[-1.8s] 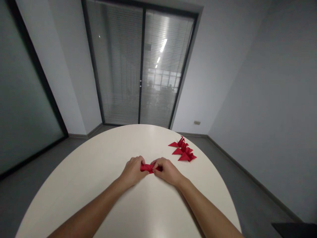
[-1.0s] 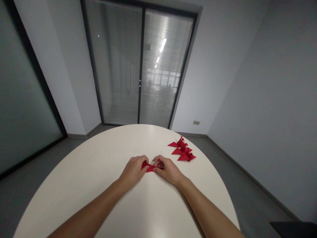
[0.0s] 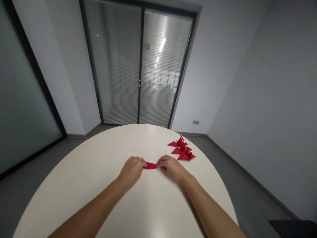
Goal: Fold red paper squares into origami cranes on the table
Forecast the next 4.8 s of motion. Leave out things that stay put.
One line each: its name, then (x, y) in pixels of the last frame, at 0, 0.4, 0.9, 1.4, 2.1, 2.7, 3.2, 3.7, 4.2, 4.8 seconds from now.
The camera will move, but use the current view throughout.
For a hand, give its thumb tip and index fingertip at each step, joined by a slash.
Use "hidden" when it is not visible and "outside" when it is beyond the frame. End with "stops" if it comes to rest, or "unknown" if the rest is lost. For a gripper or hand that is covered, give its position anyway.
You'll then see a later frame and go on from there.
left hand: (142, 166)/(147, 169) (144, 169)/(149, 166) (150, 170)/(152, 169) (147, 172)/(152, 169) (151, 166)/(150, 169) (150, 166)/(151, 167) (150, 165)/(151, 167) (150, 167)/(152, 167) (148, 167)/(152, 167) (147, 165)/(151, 164)
right hand: (163, 166)/(155, 169) (162, 175)/(159, 177) (158, 174)/(153, 175) (160, 175)/(152, 169) (155, 167)/(155, 169) (156, 163)/(154, 160) (156, 163)/(154, 164) (155, 167)/(150, 164) (156, 167)/(151, 165) (157, 163)/(153, 163)

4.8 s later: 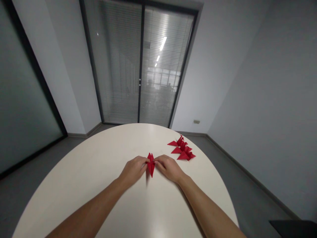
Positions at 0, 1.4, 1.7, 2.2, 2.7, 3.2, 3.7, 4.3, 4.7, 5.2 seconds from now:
partly folded red paper crane: (151, 165) (151, 172) (152, 176) (153, 177) (153, 177) (152, 172) stops
left hand: (146, 165)/(151, 163) (148, 166)/(150, 166) (147, 167)/(151, 168) (150, 172)/(148, 173) (151, 175)/(152, 173) (149, 170)/(151, 170) (148, 169)/(151, 169) (149, 174)/(153, 171) (149, 171)/(152, 169) (151, 168)/(152, 169)
right hand: (157, 162)/(152, 163) (155, 166)/(154, 165) (157, 168)/(153, 168) (156, 169)/(154, 170) (154, 181)/(151, 168) (155, 180)/(150, 167) (157, 178)/(149, 166) (158, 178)/(151, 167) (158, 175)/(150, 167) (155, 168)/(153, 168)

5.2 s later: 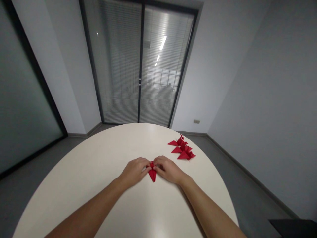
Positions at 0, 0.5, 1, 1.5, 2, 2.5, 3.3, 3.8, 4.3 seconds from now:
partly folded red paper crane: (153, 172) (152, 169) (152, 169) (154, 166) (154, 162) (153, 166) (153, 166) (152, 164) (150, 158)
left hand: (150, 168)/(151, 169) (149, 164)/(150, 156) (148, 167)/(149, 155) (150, 163)/(150, 153) (148, 165)/(150, 164) (142, 166)/(147, 167) (148, 169)/(151, 168) (147, 169)/(151, 164) (149, 158)/(149, 157)
right hand: (155, 167)/(153, 168) (154, 163)/(153, 165) (154, 165)/(151, 160) (154, 164)/(153, 152) (157, 164)/(153, 158) (157, 171)/(150, 167) (160, 174)/(153, 166) (157, 163)/(154, 164) (153, 162)/(153, 149)

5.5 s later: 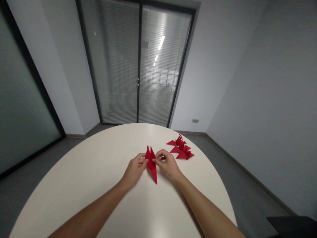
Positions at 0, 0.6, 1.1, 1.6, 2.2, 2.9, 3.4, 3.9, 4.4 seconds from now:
partly folded red paper crane: (152, 163) (154, 163) (150, 160) (150, 157) (149, 156) (148, 153) (147, 152) (150, 155) (151, 157)
right hand: (153, 159)/(155, 158) (155, 157)/(154, 153) (153, 164)/(152, 153) (154, 159)/(153, 153) (152, 162)/(151, 156) (154, 160)/(152, 159) (153, 162)/(147, 157) (154, 159)/(152, 153) (153, 162)/(152, 158)

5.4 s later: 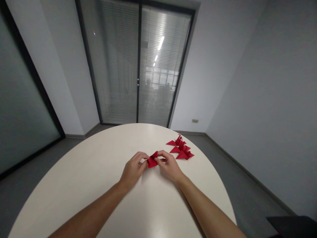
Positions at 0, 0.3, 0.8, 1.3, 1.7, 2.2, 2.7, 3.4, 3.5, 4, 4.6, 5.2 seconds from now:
partly folded red paper crane: (153, 160) (154, 159) (152, 162) (153, 161) (148, 158) (150, 158) (149, 156) (150, 163) (150, 163) (149, 166) (149, 168) (149, 170)
left hand: (145, 162)/(149, 160) (146, 163)/(150, 160) (147, 163)/(151, 157) (146, 164)/(149, 156) (146, 161)/(148, 155) (149, 161)/(150, 160) (148, 160)/(148, 160) (148, 166)/(148, 165) (146, 166)/(148, 163) (146, 166)/(147, 165) (144, 169)/(147, 169) (142, 171)/(145, 172)
right hand: (155, 158)/(154, 157) (156, 158)/(155, 157) (154, 160)/(160, 160) (154, 162)/(158, 158) (154, 162)/(153, 155) (153, 162)/(155, 160) (152, 162)/(154, 154) (152, 164)/(154, 164) (153, 165)/(154, 165) (153, 167)/(153, 162) (154, 168)/(151, 168) (157, 171)/(150, 173)

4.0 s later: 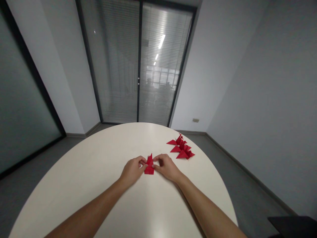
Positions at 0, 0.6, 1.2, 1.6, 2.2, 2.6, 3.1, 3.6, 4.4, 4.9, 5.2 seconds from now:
left hand: (146, 165)/(147, 164) (144, 168)/(147, 168) (142, 170)/(146, 171) (146, 171)/(148, 170) (144, 171)/(148, 170) (147, 173)/(148, 173) (144, 169)/(147, 165) (142, 167)/(147, 168) (147, 169)/(146, 171) (144, 172)/(149, 170) (143, 172)/(149, 170)
right hand: (153, 166)/(153, 161) (154, 167)/(151, 166) (158, 170)/(151, 172) (158, 170)/(150, 170) (154, 174)/(151, 170) (155, 175)/(151, 172) (153, 167)/(151, 166) (155, 168)/(150, 167) (156, 171)/(152, 172) (157, 168)/(153, 168) (157, 169)/(152, 168)

